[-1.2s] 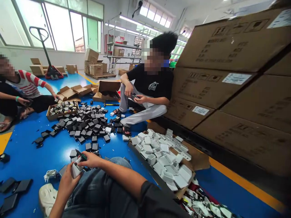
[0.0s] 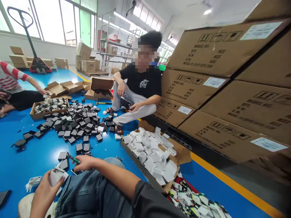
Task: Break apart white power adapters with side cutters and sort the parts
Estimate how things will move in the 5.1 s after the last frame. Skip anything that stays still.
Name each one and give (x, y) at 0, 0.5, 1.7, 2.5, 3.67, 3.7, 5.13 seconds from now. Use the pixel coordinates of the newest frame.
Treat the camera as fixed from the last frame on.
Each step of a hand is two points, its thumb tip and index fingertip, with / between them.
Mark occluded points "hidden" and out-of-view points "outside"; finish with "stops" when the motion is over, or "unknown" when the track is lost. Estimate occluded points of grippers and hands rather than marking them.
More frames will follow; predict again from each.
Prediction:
green-handled side cutters: (74, 160) (74, 165) (73, 168) (72, 172) (71, 179) (71, 179) (74, 176)
left hand: (62, 174)/(53, 172) (62, 175)/(56, 173) (64, 180)/(59, 175) (62, 180)/(59, 174) (53, 188)/(53, 177) (53, 188)/(53, 177) (57, 190)/(59, 181)
right hand: (74, 173)/(72, 165) (76, 175)/(73, 168) (75, 177)/(73, 169) (75, 179)/(72, 171) (78, 185)/(72, 179) (78, 185)/(72, 179) (80, 184)/(75, 180)

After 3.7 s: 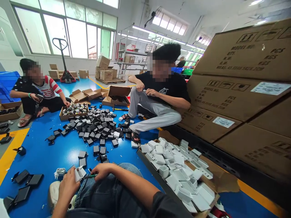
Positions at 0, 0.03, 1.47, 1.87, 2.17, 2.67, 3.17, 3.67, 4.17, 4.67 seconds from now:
left hand: (75, 180)/(75, 170) (75, 180)/(75, 170) (78, 183)/(80, 175) (78, 184)/(79, 178) unknown
right hand: (95, 183)/(90, 176) (96, 183)/(90, 176) (97, 183)/(93, 179) (96, 182)/(93, 177) (96, 181)/(94, 174) (98, 180)/(95, 179) (97, 181)/(95, 180) (99, 185)/(95, 181) (97, 183)/(98, 180) (94, 174)/(98, 174)

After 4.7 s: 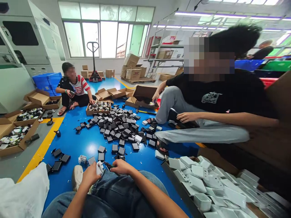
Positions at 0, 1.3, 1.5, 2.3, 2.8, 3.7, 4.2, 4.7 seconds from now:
green-handled side cutters: (109, 165) (110, 166) (112, 158) (110, 162) (110, 162) (122, 188) outside outside
white power adapter casing: (100, 168) (100, 169) (100, 161) (98, 159) (99, 159) (104, 187) outside outside
white plug insert with circuit board: hidden hidden hidden hidden hidden (112, 174) outside outside
left hand: (98, 176)/(97, 167) (100, 175)/(98, 166) (102, 169)/(99, 159) (100, 163)/(99, 152) (99, 163)/(101, 152) (106, 197)/(102, 174) outside outside
right hand: (112, 170)/(116, 172) (111, 169)/(114, 174) (110, 162)/(113, 169) (114, 167)/(111, 160) (114, 167)/(109, 160) (122, 194)/(116, 189) outside unknown

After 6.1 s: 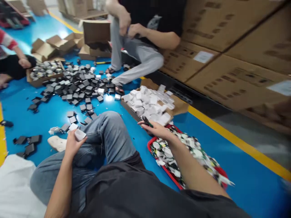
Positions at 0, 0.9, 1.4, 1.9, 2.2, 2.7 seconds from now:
green-handled side cutters: (146, 122) (108, 124) (158, 101) (122, 105) (103, 107) hidden
white power adapter casing: (80, 135) (100, 123) (154, 102) hidden hidden hidden
left hand: (87, 136)/(79, 129) (91, 141)/(82, 128) (86, 136)/(86, 136) (86, 139)/(88, 136) (87, 140)/(89, 136) (89, 138)/(89, 136)
right hand: (142, 125)/(139, 125) (104, 128)/(105, 123) (156, 101)/(161, 101) unknown

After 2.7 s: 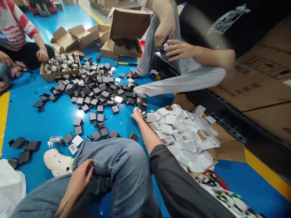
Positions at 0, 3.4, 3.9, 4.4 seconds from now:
white power adapter: (136, 110) (69, 158) (68, 160) (67, 162)
left hand: (92, 168)/(93, 163) (74, 154)/(74, 152) unknown
right hand: (132, 115)/(139, 107) (88, 166)/(85, 156) (86, 167)/(86, 156) (89, 168)/(86, 155)

